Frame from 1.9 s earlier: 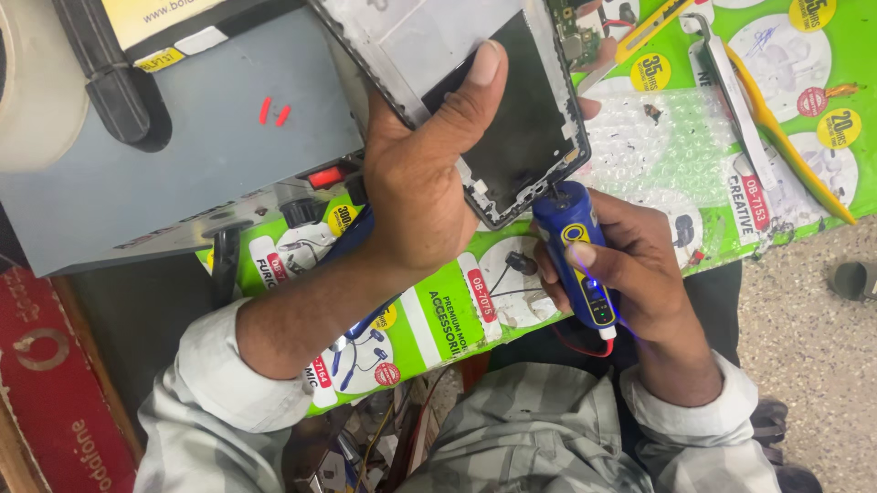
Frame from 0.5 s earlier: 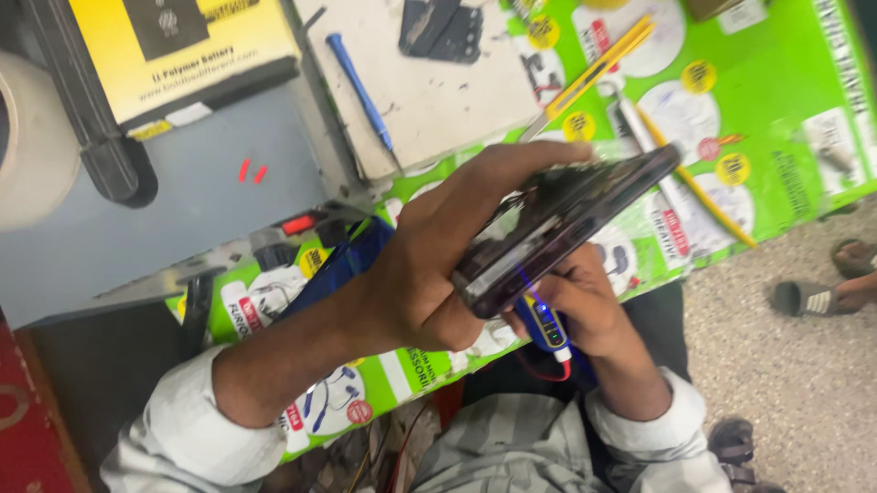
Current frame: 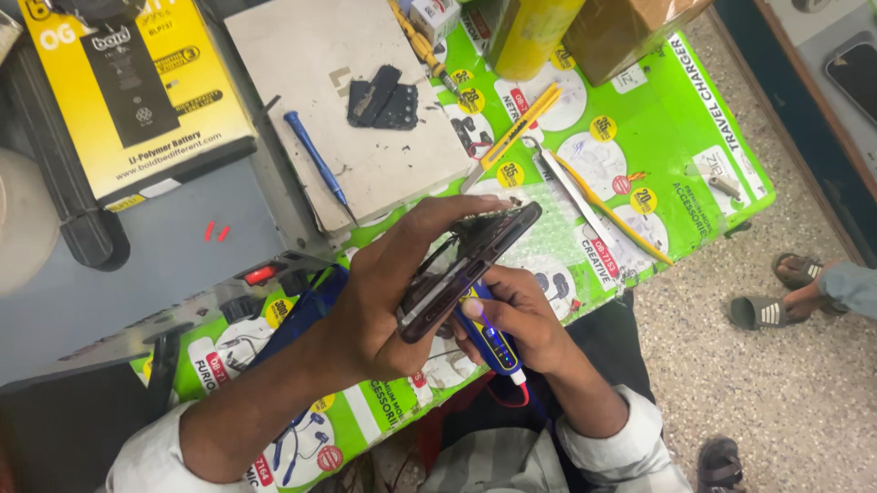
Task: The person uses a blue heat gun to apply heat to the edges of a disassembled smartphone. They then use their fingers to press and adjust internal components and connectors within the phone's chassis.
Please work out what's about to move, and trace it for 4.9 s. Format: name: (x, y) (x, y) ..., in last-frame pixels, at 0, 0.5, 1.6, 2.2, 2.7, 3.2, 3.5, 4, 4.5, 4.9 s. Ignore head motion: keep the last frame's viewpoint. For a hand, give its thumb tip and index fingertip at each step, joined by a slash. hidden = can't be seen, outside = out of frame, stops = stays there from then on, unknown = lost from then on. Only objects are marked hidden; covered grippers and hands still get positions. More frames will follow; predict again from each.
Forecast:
disassembled smartphone chassis: (469, 271) (427, 219) (350, 181) (406, 208) (401, 209) (387, 206) (376, 202) (314, 191) (351, 201) (384, 233)
blue handheld heat tool with red cable: (485, 326) (482, 315) (470, 313) stops
green phone motherboard: (473, 223) (492, 196) (434, 155) (464, 188) (458, 186) (451, 181) (447, 179) (402, 156) (435, 177) (456, 197)
left hand: (457, 278)/(471, 208) (439, 247)/(449, 182) (390, 216)/(415, 183) (410, 247)/(418, 191) (409, 249)/(418, 196) (403, 248)/(411, 188) (403, 246)/(416, 196) (360, 217)/(400, 199) (396, 243)/(416, 202) (405, 260)/(410, 195)

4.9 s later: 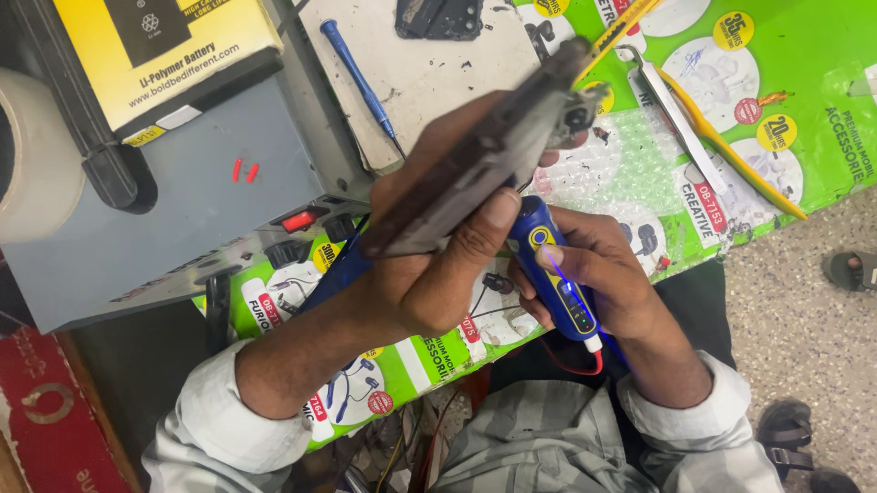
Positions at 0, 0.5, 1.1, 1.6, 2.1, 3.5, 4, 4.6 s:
disassembled smartphone chassis: (473, 162) (454, 133) (439, 130) (467, 140) (455, 138) (477, 146) (473, 147) (388, 109)
green phone motherboard: (577, 118) (564, 99) (560, 99) (572, 108) (564, 100) (574, 108) (574, 109) (492, 58)
left hand: (497, 197)/(511, 113) (494, 191)/(531, 147) (494, 190)/(514, 108) (501, 192)/(520, 126) (499, 193)/(523, 135) (502, 190)/(520, 131) (497, 193)/(509, 127) (442, 135)/(474, 111)

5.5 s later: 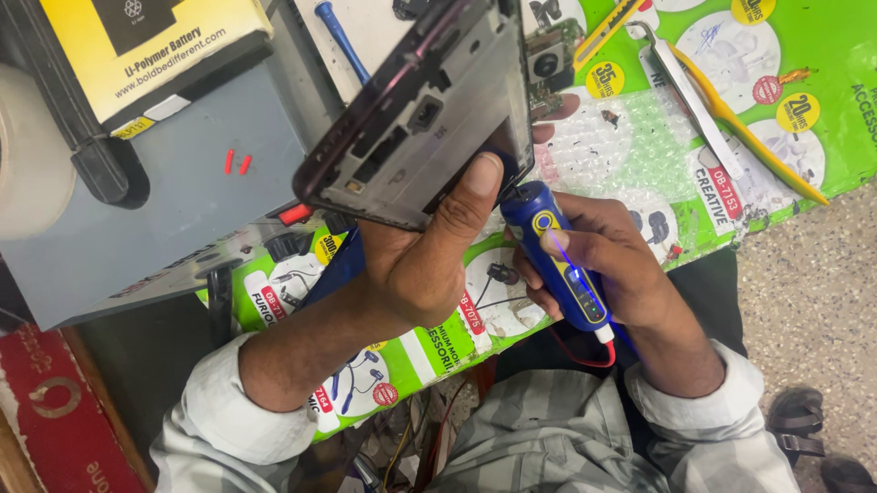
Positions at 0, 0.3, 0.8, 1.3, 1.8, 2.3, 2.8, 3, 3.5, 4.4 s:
disassembled smartphone chassis: (432, 116) (419, 117) (384, 112) (430, 140) (422, 124) (430, 118) (396, 97) (403, 102) (411, 95) (411, 318)
blue handheld heat tool with red cable: (555, 255) (554, 255) (561, 254) (558, 257) (560, 256) (568, 257) (571, 267) (563, 275) (548, 274) (566, 251)
green phone motherboard: (548, 68) (536, 63) (501, 50) (548, 74) (538, 71) (551, 76) (504, 62) (511, 63) (520, 71) (506, 204)
left hand: (481, 167)/(527, 133) (472, 164)/(508, 114) (447, 149)/(495, 113) (479, 182)/(529, 136) (480, 169)/(522, 136) (485, 160)/(513, 99) (417, 95)/(475, 65) (424, 94)/(485, 79) (445, 112)/(485, 89) (495, 263)/(496, 187)
right hand: (557, 240)/(514, 235) (557, 242)/(516, 238) (568, 236)/(524, 239) (566, 243)/(521, 237) (564, 239)/(520, 239) (566, 247)/(521, 244) (587, 257)/(530, 257) (576, 276)/(527, 274) (557, 272)/(515, 269) (542, 268)/(531, 232)

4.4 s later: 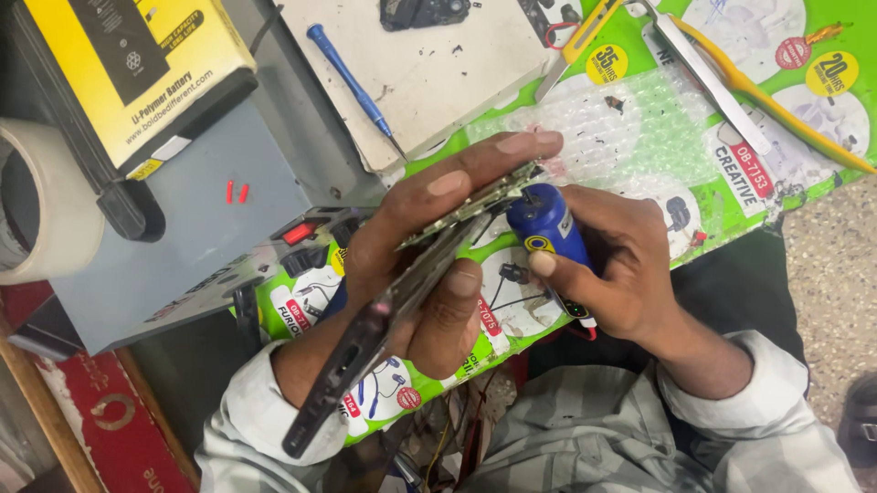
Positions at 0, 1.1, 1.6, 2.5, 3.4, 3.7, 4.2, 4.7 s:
disassembled smartphone chassis: (384, 322) (503, 353) (504, 365) (369, 148) (421, 137) (434, 141) (400, 132) (462, 153)
blue handheld heat tool with red cable: (552, 246) (578, 296) (583, 302) (593, 239) (639, 105) stops
green phone motherboard: (473, 205) (556, 236) (558, 249) (482, 83) (529, 94) (545, 103) (501, 84) (555, 109)
left hand: (472, 263)/(455, 191) (557, 289)/(539, 217) (564, 305)/(544, 220) (439, 182)/(467, 127) (453, 165)/(508, 136) (467, 171)/(521, 146) (432, 147)/(481, 105) (490, 204)/(519, 156)
right hand: (543, 262)/(532, 226) (555, 251)/(546, 226) (551, 252)/(545, 239) (581, 238)/(555, 199) (567, 243)/(554, 211) (572, 245)/(561, 217) (572, 217)/(590, 182) (537, 217)/(542, 201)

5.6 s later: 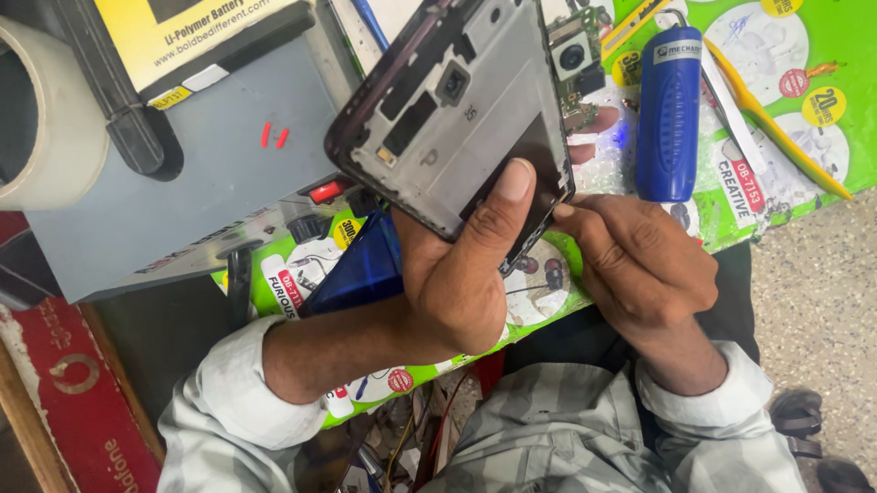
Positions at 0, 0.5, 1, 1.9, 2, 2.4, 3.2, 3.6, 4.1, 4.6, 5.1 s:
disassembled smartphone chassis: (466, 123) (471, 125) (428, 95) (442, 103) (435, 101) (499, 104) (608, 245) (570, 221) (573, 228) (591, 252) (594, 271)
green phone motherboard: (577, 66) (583, 70) (552, 39) (553, 59) (547, 57) (640, 58) (665, 222) (640, 231) (653, 255) (652, 279) (627, 300)
left hand: (514, 176)/(555, 148) (517, 181)/(556, 158) (470, 109)/(523, 72) (473, 116)/(528, 89) (470, 113)/(526, 84) (582, 152)/(624, 60) (603, 233)/(608, 153) (568, 275)/(595, 200) (567, 236)/(608, 198) (593, 257)/(628, 210) (605, 244)/(645, 230)
right hand: (563, 214)/(569, 202) (567, 221)/(570, 207) (625, 211)/(659, 213) (541, 260)/(538, 249) (544, 257)/(542, 258) (741, 228)/(738, 207) (669, 294)/(681, 192) (642, 296)/(677, 183) (708, 329)/(761, 203) (699, 295)/(721, 214) (674, 286)/(676, 270)

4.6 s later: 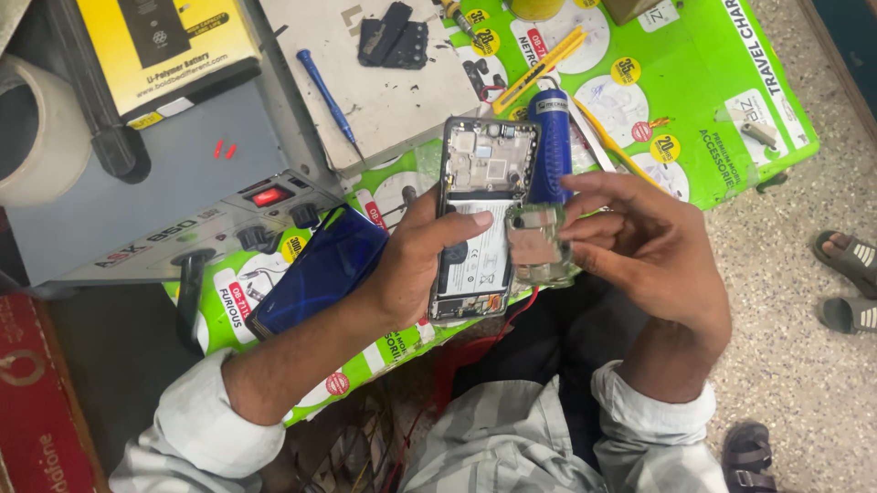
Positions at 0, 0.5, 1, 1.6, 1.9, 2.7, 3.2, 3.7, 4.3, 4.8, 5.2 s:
disassembled smartphone chassis: (481, 219) (485, 233) (483, 234) (486, 232) (489, 233) (485, 236) (485, 235) (490, 236) (494, 236) (490, 237) (498, 236)
green phone motherboard: (539, 245) (522, 263) (535, 173) (507, 189) (508, 189) (503, 192) (502, 193) (504, 205) stops
left hand: (479, 218)/(505, 187) (485, 205)/(519, 200) (466, 185)/(532, 233) (491, 219)/(524, 221) (501, 218)/(528, 219) (499, 229)/(520, 238) (499, 233)/(521, 231) (499, 237)/(526, 222) (499, 241)/(519, 240) (501, 229)/(526, 235) (500, 228)/(523, 231)
right hand: (575, 253)/(573, 184) (556, 248)/(549, 229) (560, 198)/(568, 182) (554, 199)/(563, 177) (556, 198)/(562, 179) (558, 191)/(563, 175) (551, 193)/(559, 177) (550, 200)/(560, 190) (543, 198)/(561, 201) (533, 218)/(539, 206) (559, 238)/(552, 207)

